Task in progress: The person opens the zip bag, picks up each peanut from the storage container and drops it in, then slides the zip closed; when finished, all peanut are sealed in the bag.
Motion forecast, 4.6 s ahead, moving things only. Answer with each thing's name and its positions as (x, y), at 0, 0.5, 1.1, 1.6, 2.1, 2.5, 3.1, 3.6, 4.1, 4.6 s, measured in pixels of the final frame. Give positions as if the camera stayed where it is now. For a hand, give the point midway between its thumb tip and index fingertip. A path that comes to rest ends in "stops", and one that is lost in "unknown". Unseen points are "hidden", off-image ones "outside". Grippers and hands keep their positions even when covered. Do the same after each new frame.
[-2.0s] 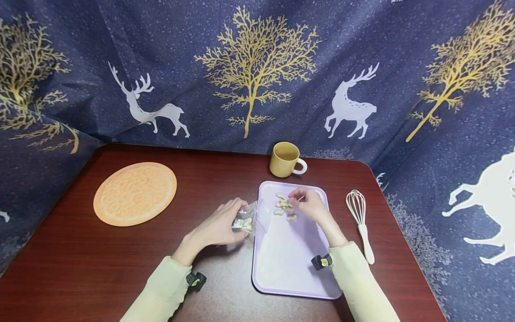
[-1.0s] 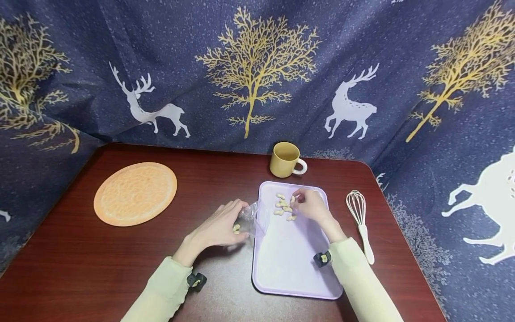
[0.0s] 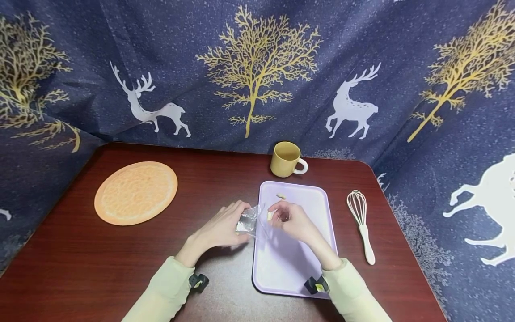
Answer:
peanut in shell: (292, 218) (292, 218) (292, 218) (291, 219) (291, 219) (290, 212) (273, 217) hidden hidden hidden
right hand: (272, 219) (275, 216) (295, 208) (291, 220) (292, 220) (288, 216) (272, 221) (266, 223) (283, 212) (294, 209)

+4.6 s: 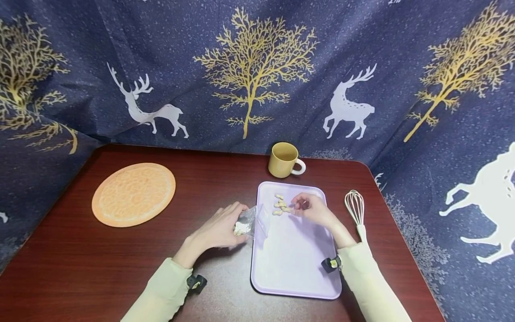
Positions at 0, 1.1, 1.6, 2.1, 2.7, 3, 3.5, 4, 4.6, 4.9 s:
peanut in shell: (286, 209) (288, 210) (286, 206) (272, 212) (261, 224) hidden hidden hidden hidden hidden
right hand: (292, 209) (291, 212) (292, 208) (278, 215) (270, 223) (271, 222) (286, 207) stops

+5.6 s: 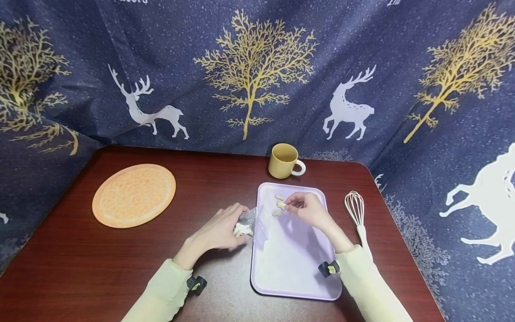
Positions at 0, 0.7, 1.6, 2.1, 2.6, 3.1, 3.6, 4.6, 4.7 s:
peanut in shell: (282, 205) (267, 218) hidden hidden hidden hidden hidden hidden hidden
peanut in shell: (278, 198) (278, 198) (278, 198) (278, 198) (278, 198) (279, 197) (280, 197) (271, 213) (269, 215)
right hand: (286, 208) (272, 221) (271, 222) (283, 207) (285, 197) (281, 199) (281, 199) (274, 217) (272, 219)

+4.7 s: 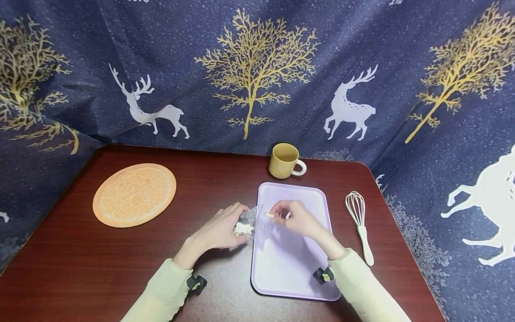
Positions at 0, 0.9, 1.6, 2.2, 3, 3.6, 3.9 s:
peanut in shell: (281, 206) (281, 206) (281, 206) (281, 206) (280, 205) (279, 206) (272, 213)
right hand: (273, 219) (271, 219) (284, 204) (281, 208) (283, 208) (282, 208) (276, 214)

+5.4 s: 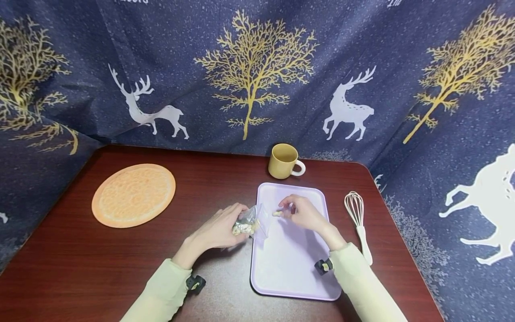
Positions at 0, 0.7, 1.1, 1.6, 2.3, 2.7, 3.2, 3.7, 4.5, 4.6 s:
clear zip bag: (246, 223) (246, 223) (246, 223) (246, 223) (247, 223) (247, 222) (246, 222) (244, 226) (241, 234) (240, 234)
peanut in shell: (276, 214) (277, 213) (279, 210) (270, 217) (260, 219) (259, 220) (258, 219) hidden hidden hidden
right hand: (281, 212) (278, 216) (280, 213) (270, 220) (266, 222) (270, 221) (262, 233) (265, 229) (257, 220) (256, 219)

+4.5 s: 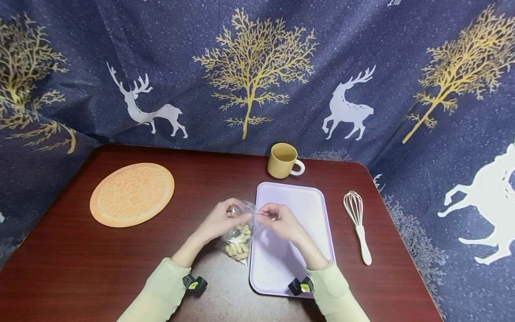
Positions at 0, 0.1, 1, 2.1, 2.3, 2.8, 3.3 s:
left hand: (247, 214) (247, 214) (248, 213) (242, 211) (238, 209) (231, 203) (229, 202)
right hand: (256, 219) (255, 218) (252, 215) (253, 216) (256, 216) (259, 217) (259, 209)

